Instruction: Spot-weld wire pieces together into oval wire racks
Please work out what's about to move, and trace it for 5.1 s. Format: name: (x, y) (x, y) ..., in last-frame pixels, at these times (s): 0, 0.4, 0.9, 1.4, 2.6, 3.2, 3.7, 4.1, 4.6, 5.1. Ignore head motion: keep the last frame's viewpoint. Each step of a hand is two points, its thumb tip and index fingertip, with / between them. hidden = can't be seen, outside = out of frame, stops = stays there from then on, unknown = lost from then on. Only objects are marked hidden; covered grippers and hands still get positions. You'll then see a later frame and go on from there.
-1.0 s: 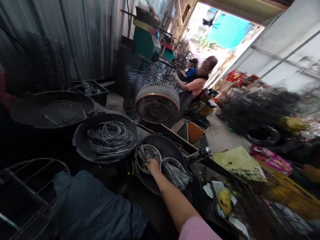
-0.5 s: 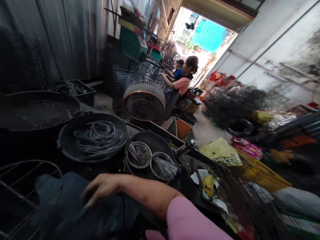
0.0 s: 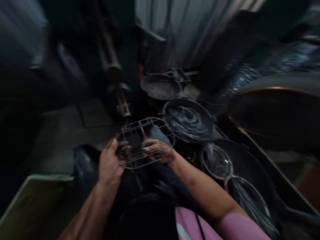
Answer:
oval wire rack: (145, 142) (133, 147) (134, 150) (131, 146) (129, 134) (129, 127) (129, 127) (130, 152) (140, 152) (142, 150)
short bent wire piece: (143, 135) (131, 138) (125, 143) (124, 142) (123, 126) (123, 120) (123, 120) hidden hidden hidden
right hand: (143, 151)/(140, 147) (132, 156)/(131, 153) (128, 151)/(128, 148) (128, 153)/(128, 149) (126, 136)/(126, 134) (126, 130)/(126, 128) (126, 128)/(126, 127) (153, 140)/(155, 138) (147, 133)/(147, 127) (164, 135)/(166, 132)

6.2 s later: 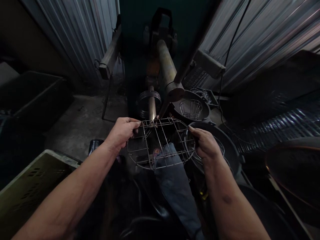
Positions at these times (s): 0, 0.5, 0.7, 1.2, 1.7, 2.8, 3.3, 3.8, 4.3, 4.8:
oval wire rack: (161, 143) (162, 145) (161, 146) (165, 143) (165, 157) (152, 168) (151, 152) (156, 135) (157, 130) (157, 132)
short bent wire piece: hidden hidden hidden hidden hidden hidden (230, 201) (186, 180) (163, 129) (157, 132)
left hand: (142, 123)/(143, 125) (155, 134)/(147, 123) (159, 135)/(146, 123) (163, 132)/(148, 120) (150, 145)/(151, 139) (143, 186)/(143, 176) (141, 169)/(143, 163) (149, 147)/(151, 143) (153, 148)/(154, 143) (153, 150)/(155, 147)
right hand: (188, 128)/(189, 133) (191, 134)/(191, 137) (192, 137)/(190, 138) (195, 135)/(194, 138) (193, 145)/(194, 149) unknown

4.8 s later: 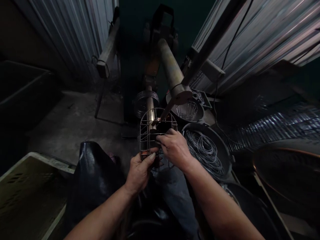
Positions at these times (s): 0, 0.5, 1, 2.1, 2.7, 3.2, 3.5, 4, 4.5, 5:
oval wire rack: (158, 135) (159, 133) (160, 127) (161, 126) (162, 123) (151, 198) (153, 192) (149, 190) (146, 193) (147, 195)
oval wire ring: hidden hidden hidden hidden hidden (152, 202) (153, 194) (149, 192) (146, 195) (148, 198)
short bent wire piece: (157, 135) (157, 132) (157, 127) hidden hidden hidden hidden hidden hidden hidden
left hand: (155, 154)/(156, 150) (157, 153)/(159, 149) (157, 147)/(159, 143) (156, 135)/(159, 133) (158, 131)/(160, 129) (140, 186)/(143, 187) (136, 189)/(143, 176) (126, 178)/(127, 171) (123, 179)/(124, 174) (124, 180)/(125, 175)
right hand: (160, 142)/(158, 142) (162, 141)/(158, 141) (163, 134)/(158, 135) (181, 122)/(182, 114) (186, 134)/(189, 127) (188, 160)/(183, 153) (177, 174)/(174, 168) (173, 173)/(171, 170) (169, 174)/(170, 173) (162, 184)/(166, 180)

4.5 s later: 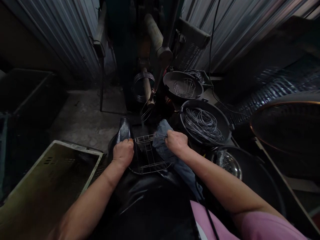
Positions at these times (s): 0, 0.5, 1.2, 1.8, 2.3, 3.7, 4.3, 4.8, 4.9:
oval wire rack: (150, 153) (151, 154) (128, 153) (120, 154) (128, 158) (157, 139) (168, 141) (169, 149) (167, 151)
oval wire ring: (150, 155) (152, 156) (150, 158) (155, 156) (151, 113) hidden hidden hidden hidden
oval wire ring: hidden hidden hidden hidden hidden hidden (231, 113) (246, 122) (251, 125)
left hand: (130, 144)/(131, 142) (131, 144)/(132, 144) (99, 156)/(95, 149) (90, 156)/(87, 151) (111, 153)/(115, 145) (147, 127)/(145, 124) (149, 140)/(148, 135) (150, 150)/(152, 147) (147, 153)/(147, 141)
right hand: (168, 138)/(169, 138) (162, 144)/(166, 142) (170, 139)/(169, 139) (177, 153)/(178, 152) (163, 99)/(161, 98) (205, 125)/(208, 122) (234, 123)/(236, 121) unknown

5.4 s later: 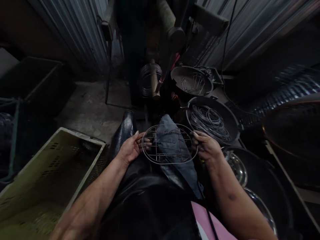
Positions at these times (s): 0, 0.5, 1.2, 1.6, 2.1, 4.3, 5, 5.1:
oval wire rack: (167, 144) (167, 143) (167, 145) (168, 144) (167, 143) (157, 141) (157, 133) (158, 132)
short bent wire piece: hidden hidden hidden hidden hidden hidden (239, 163) (226, 157)
left hand: (139, 133)/(146, 134) (146, 142)/(146, 132) (148, 142)/(145, 126) (154, 158)/(152, 130) (153, 156)/(157, 139) (146, 126)/(145, 124) (137, 122)/(142, 123) (136, 123)/(140, 123)
right hand: (193, 134)/(192, 133) (188, 137)/(190, 135) (188, 145)/(189, 138) (188, 157)/(191, 139) (188, 156)/(191, 138) (240, 148)/(239, 149) (236, 163)/(235, 163) unknown

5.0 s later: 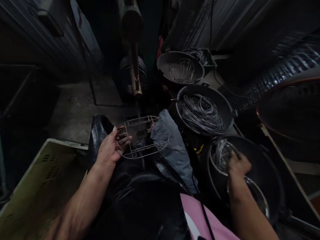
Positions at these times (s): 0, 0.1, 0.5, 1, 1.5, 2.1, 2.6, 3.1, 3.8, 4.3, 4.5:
oval wire rack: (142, 137) (143, 136) (137, 135) (136, 133) (138, 130) (136, 128) (135, 112) (136, 103) (133, 105) (142, 115) (144, 117)
short bent wire piece: (231, 152) (218, 149) (141, 129) (136, 124) (139, 119) (134, 116) (134, 99) (134, 90) (138, 94) hidden hidden
left hand: (118, 129)/(124, 128) (117, 129)/(122, 128) (109, 129)/(115, 127) (106, 127)/(113, 125) (109, 125)/(115, 122) (107, 121)/(112, 119) (106, 105)/(111, 103) (107, 95)/(112, 94) (107, 97)/(112, 95) unknown

